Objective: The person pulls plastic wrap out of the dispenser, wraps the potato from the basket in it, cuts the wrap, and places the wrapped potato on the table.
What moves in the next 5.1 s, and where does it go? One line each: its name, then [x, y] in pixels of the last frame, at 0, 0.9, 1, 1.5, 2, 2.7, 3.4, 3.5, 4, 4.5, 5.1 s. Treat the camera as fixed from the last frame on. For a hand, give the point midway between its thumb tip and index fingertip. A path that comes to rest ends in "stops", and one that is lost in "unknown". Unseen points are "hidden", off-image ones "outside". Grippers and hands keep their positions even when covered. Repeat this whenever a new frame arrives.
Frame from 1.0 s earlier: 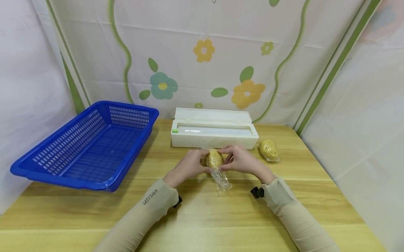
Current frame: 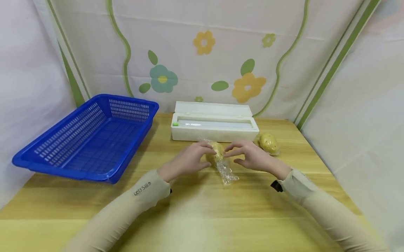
left hand: [214, 161] [210, 163] [210, 164] [221, 170] [221, 165] [220, 166] [220, 155] [220, 155] [217, 158] [215, 159] [215, 154]
right hand: [229, 160] [222, 166] [222, 165] [224, 161] [227, 156] [223, 160] [220, 153] [221, 153] [222, 150] [218, 157] [216, 154]

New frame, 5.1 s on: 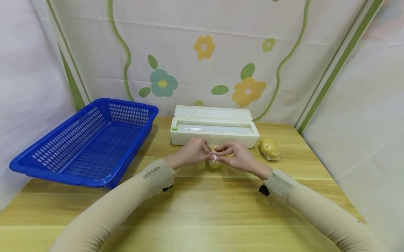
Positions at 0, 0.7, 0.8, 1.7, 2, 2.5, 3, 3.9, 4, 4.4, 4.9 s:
yellow potato in plastic wrap: [215, 157] [216, 157] [217, 158] [212, 158] [216, 163] stops
left hand: [214, 158] [216, 163] [216, 163] [204, 157] [202, 155] [208, 161] [211, 165] [210, 165] [210, 165] [210, 165] [219, 173]
right hand: [215, 158] [218, 156] [219, 156] [212, 153] [212, 154] [214, 155] [222, 156] [224, 185] [224, 187] [224, 189] [219, 169]

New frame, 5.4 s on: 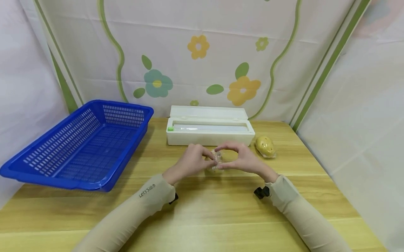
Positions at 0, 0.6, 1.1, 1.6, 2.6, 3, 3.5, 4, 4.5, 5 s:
right hand: [216, 159] [217, 160] [218, 159] [219, 166] [218, 168] [218, 164] [219, 163] [219, 161] stops

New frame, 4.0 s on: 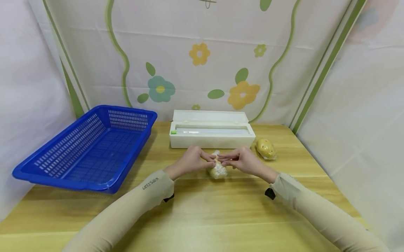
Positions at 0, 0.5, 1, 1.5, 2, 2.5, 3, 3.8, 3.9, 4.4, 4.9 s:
left hand: [215, 166] [216, 166] [216, 165] [215, 165] [213, 167] [215, 163] [216, 151] [216, 168] [216, 171] [214, 173] [213, 174]
right hand: [221, 162] [221, 162] [221, 160] [223, 160] [221, 164] [219, 167] [221, 156] [217, 170] stops

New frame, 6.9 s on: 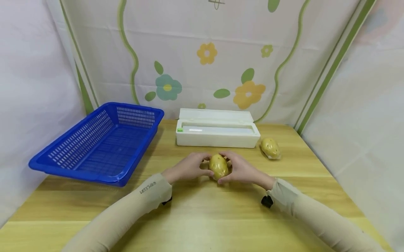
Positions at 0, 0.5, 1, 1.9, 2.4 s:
yellow potato in plastic wrap: [218, 167] [223, 166] [250, 155] [291, 141] [289, 147]
left hand: [215, 169] [211, 165] [209, 162] stops
right hand: [219, 169] [224, 168] [252, 157] [294, 141] [292, 147]

